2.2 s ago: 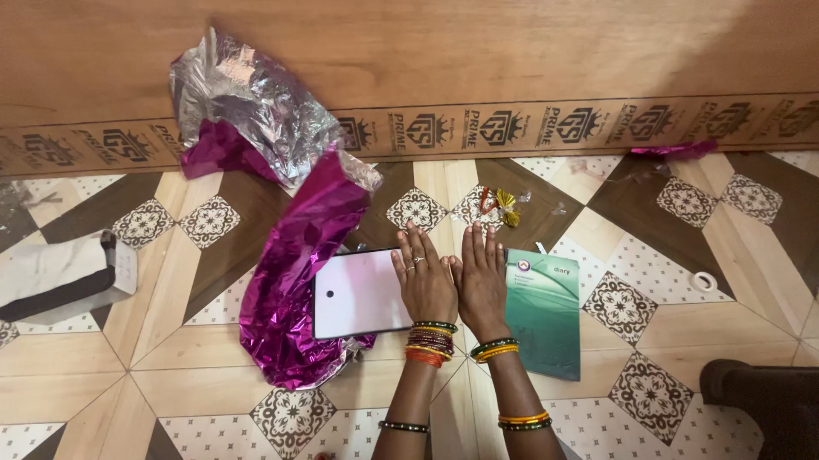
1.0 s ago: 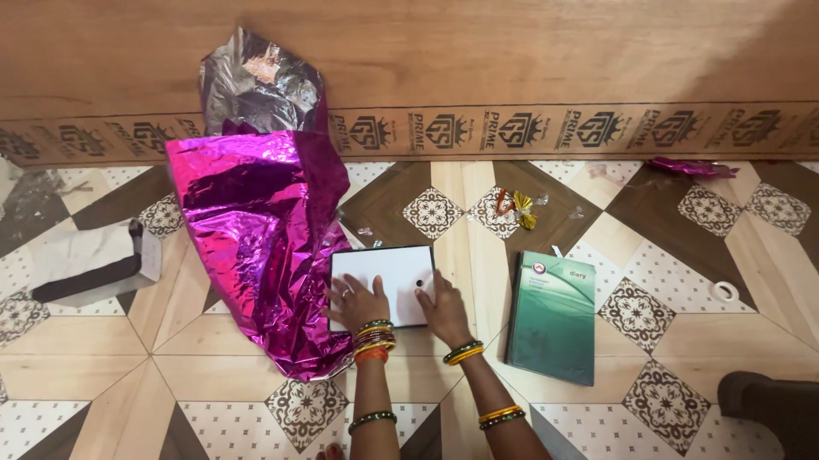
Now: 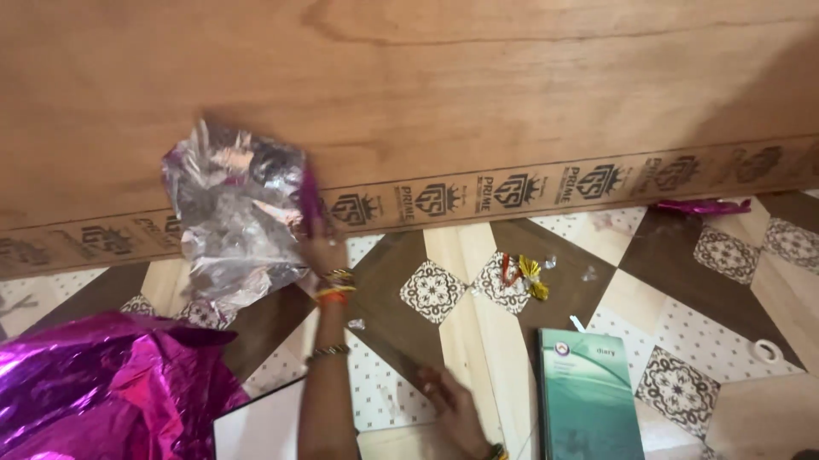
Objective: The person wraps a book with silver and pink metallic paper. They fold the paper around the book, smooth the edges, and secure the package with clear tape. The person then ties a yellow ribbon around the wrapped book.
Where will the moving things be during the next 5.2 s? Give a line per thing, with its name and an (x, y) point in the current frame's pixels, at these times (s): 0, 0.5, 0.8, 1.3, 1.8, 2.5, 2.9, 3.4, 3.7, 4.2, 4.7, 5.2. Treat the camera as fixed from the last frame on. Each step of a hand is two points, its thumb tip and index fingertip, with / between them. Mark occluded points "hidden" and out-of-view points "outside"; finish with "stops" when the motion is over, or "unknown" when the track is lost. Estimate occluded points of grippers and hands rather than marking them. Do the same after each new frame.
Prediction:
green diary book: (589, 397) (589, 397) (589, 397) (589, 397) (612, 393) (631, 375) (729, 378) (645, 369) (597, 368) (581, 368) (530, 374) (510, 376)
silver and pink wrapping sheet: (241, 215) (460, 385) (548, 396) (566, 368) (568, 395) (543, 398) (547, 388) (558, 387) (548, 406) (555, 401) (541, 401) (541, 416)
left hand: (342, 223)/(320, 205) (541, 430)/(522, 417) (526, 432)/(516, 417) (536, 406)/(501, 338) (511, 400)/(485, 435) (511, 427)/(472, 403) (493, 394)/(492, 358) (526, 448)/(531, 406) (509, 396)/(494, 371) (552, 436)/(487, 362) outside/(474, 458) (471, 406)/(446, 367)
right hand: (432, 390)/(431, 368) (565, 396)/(623, 360) (575, 406)/(633, 373) (567, 418)/(641, 379) (595, 420)/(653, 371) (706, 402)/(673, 385) outside/(792, 393) (746, 415)/(692, 374) (647, 392)/(614, 380) (601, 382)/(593, 363) (487, 402)/(534, 346) (506, 406)/(566, 371)

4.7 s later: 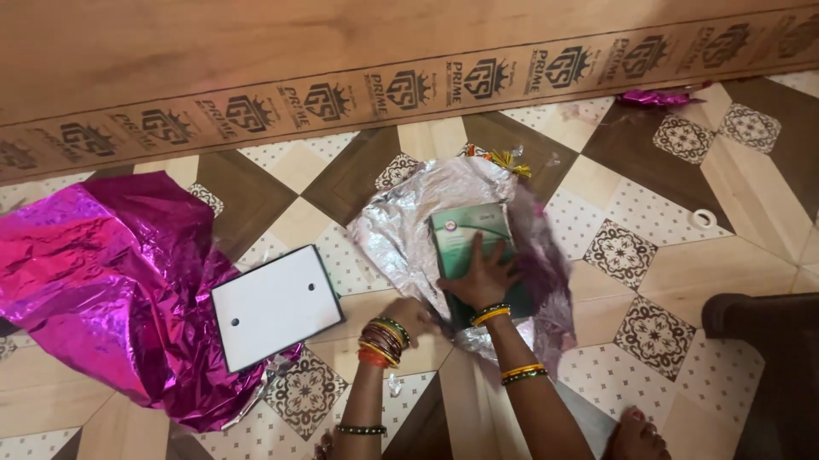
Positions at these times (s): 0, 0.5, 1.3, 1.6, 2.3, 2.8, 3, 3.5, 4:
green diary book: (480, 263) (461, 267) (473, 257) (457, 254) (464, 264) (464, 268) (474, 271) (468, 275) (499, 243)
silver and pink wrapping sheet: (458, 256) (450, 257) (478, 274) (461, 270) (460, 278) (473, 275) (471, 276) (470, 283) (494, 281)
left hand: (435, 330)/(424, 329) (421, 289)/(398, 259) (421, 304)/(399, 267) (422, 322)/(389, 277) (408, 301)/(372, 288) (356, 287)/(345, 293) (354, 289)/(344, 296) (366, 287)/(351, 289) (504, 312)/(500, 305)
right hand: (436, 285)/(478, 233) (450, 284)/(505, 251) (482, 252)/(514, 261) (479, 245)/(487, 269) (481, 256)/(493, 270) (485, 261)/(499, 280) (494, 264)/(512, 283) (485, 270)/(508, 280) (494, 268)/(510, 259)

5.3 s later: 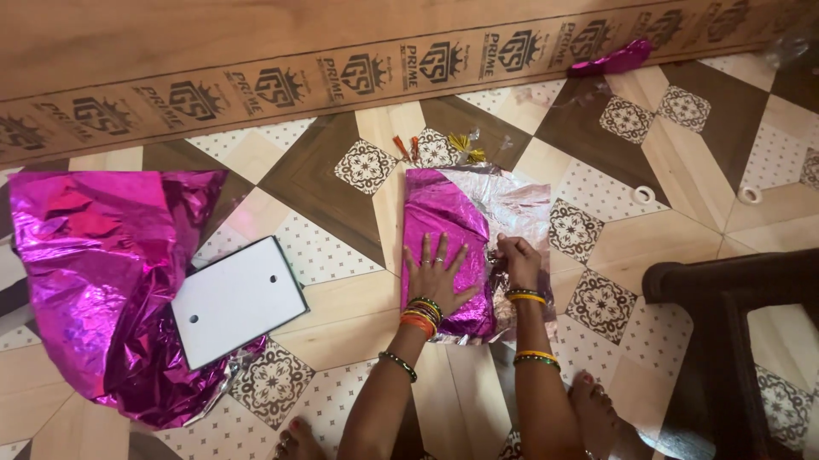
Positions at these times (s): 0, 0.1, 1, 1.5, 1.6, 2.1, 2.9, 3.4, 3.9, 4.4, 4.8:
left hand: (480, 290)/(465, 242) (482, 292)/(468, 243) (485, 291)/(469, 242) (486, 292)/(470, 242) (486, 292)/(470, 242) (487, 291)/(470, 242) (487, 288)/(472, 241) (487, 303)/(476, 251) (492, 292)/(489, 263) (485, 259)/(488, 244) (486, 243)/(502, 229)
right hand: (500, 237)/(500, 246) (489, 243)/(495, 248) (499, 260)/(495, 253) (489, 271)/(487, 271) (496, 267)/(494, 270) (589, 259)/(593, 248) (542, 241)/(539, 250) (499, 266)/(501, 232) (530, 268)/(539, 243) (534, 263)/(537, 241) (484, 260)/(484, 252)

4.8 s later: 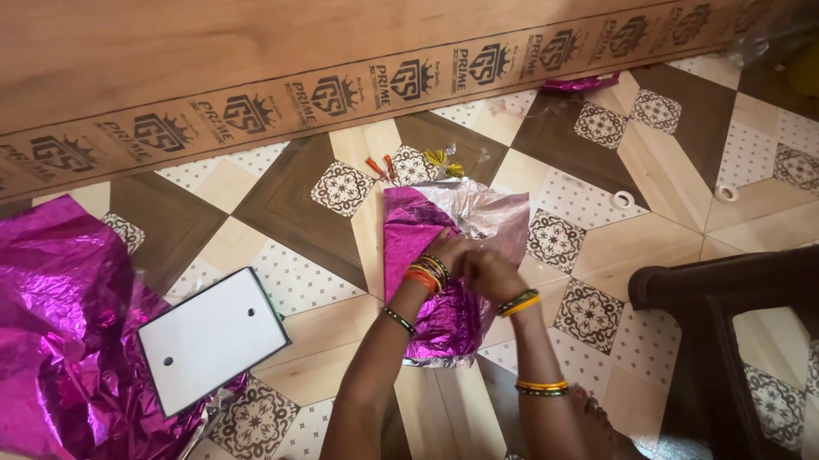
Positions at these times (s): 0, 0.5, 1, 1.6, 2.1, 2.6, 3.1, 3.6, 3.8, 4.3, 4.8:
silver and pink wrapping sheet: (448, 266) (447, 275) (445, 276) (437, 284) (434, 276) (430, 276) (434, 276) (434, 277) (441, 275) (446, 278) (439, 276)
left hand: (467, 263)/(483, 248) (449, 240)/(453, 240) (456, 222)/(464, 217) (408, 212)/(397, 182) (381, 197)/(365, 193) (396, 360)/(401, 339) (380, 381)/(387, 367) (404, 364)/(401, 363) (440, 327)/(449, 311) (463, 333)/(470, 303) (472, 337)/(469, 302)
right hand: (466, 281)/(466, 274) (458, 327)/(470, 317) (451, 335)/(465, 302) (450, 343)/(464, 303) (449, 343)/(461, 299) (449, 339)/(459, 292) (449, 338)/(465, 293) (447, 339)/(465, 291) (449, 334)/(464, 302) (494, 288)/(502, 270) (485, 275)/(487, 262)

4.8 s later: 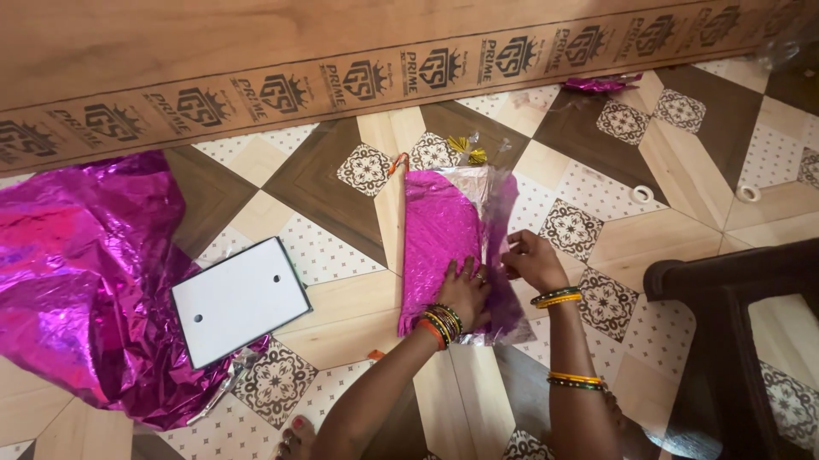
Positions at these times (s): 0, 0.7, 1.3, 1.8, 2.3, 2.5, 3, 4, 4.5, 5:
silver and pink wrapping sheet: (458, 256) (453, 254) (440, 257) stops
left hand: (488, 315)/(486, 282) (486, 311)/(473, 258) (425, 264)/(433, 247) (401, 258)/(413, 242) (440, 309)/(406, 288) (444, 322)/(415, 293) (460, 343)/(454, 318) (449, 342)/(459, 317) (468, 278)/(456, 249) (466, 285)/(450, 242)
right hand: (504, 256)/(506, 244) (485, 254)/(486, 225) (436, 270)/(435, 238) (435, 270)/(439, 240) (434, 263)/(426, 247) (439, 255)/(425, 249) (440, 249)/(423, 248) (442, 245)/(424, 247) (454, 233)/(428, 241) (474, 227)/(473, 216)

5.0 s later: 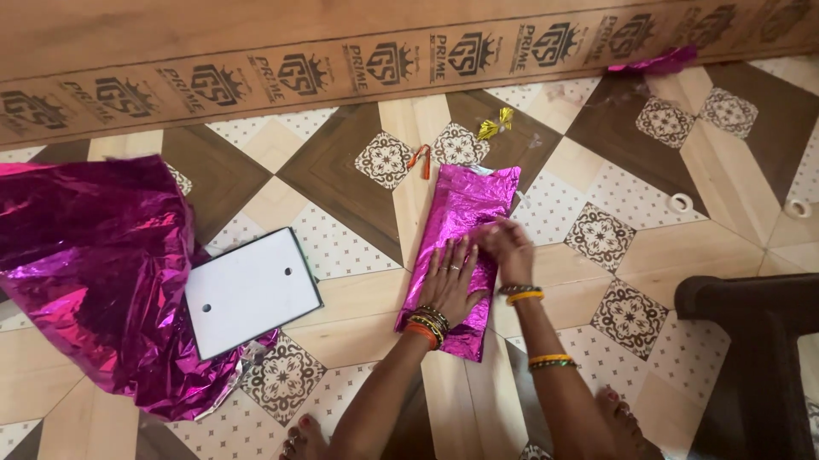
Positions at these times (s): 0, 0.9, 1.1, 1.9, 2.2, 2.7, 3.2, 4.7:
left hand: (485, 293)/(471, 247) (492, 279)/(465, 244) (490, 278)/(463, 246) (491, 278)/(464, 244) (492, 281)/(466, 247) (495, 283)/(466, 247) (483, 276)/(456, 246) (476, 261)/(454, 219)
right hand: (498, 231)/(497, 219) (485, 156)/(490, 154) (496, 131)/(498, 133) (491, 142)/(499, 140) (493, 128)/(495, 129) (449, 225)/(449, 199) (444, 229)/(447, 194) (455, 224)/(445, 193)

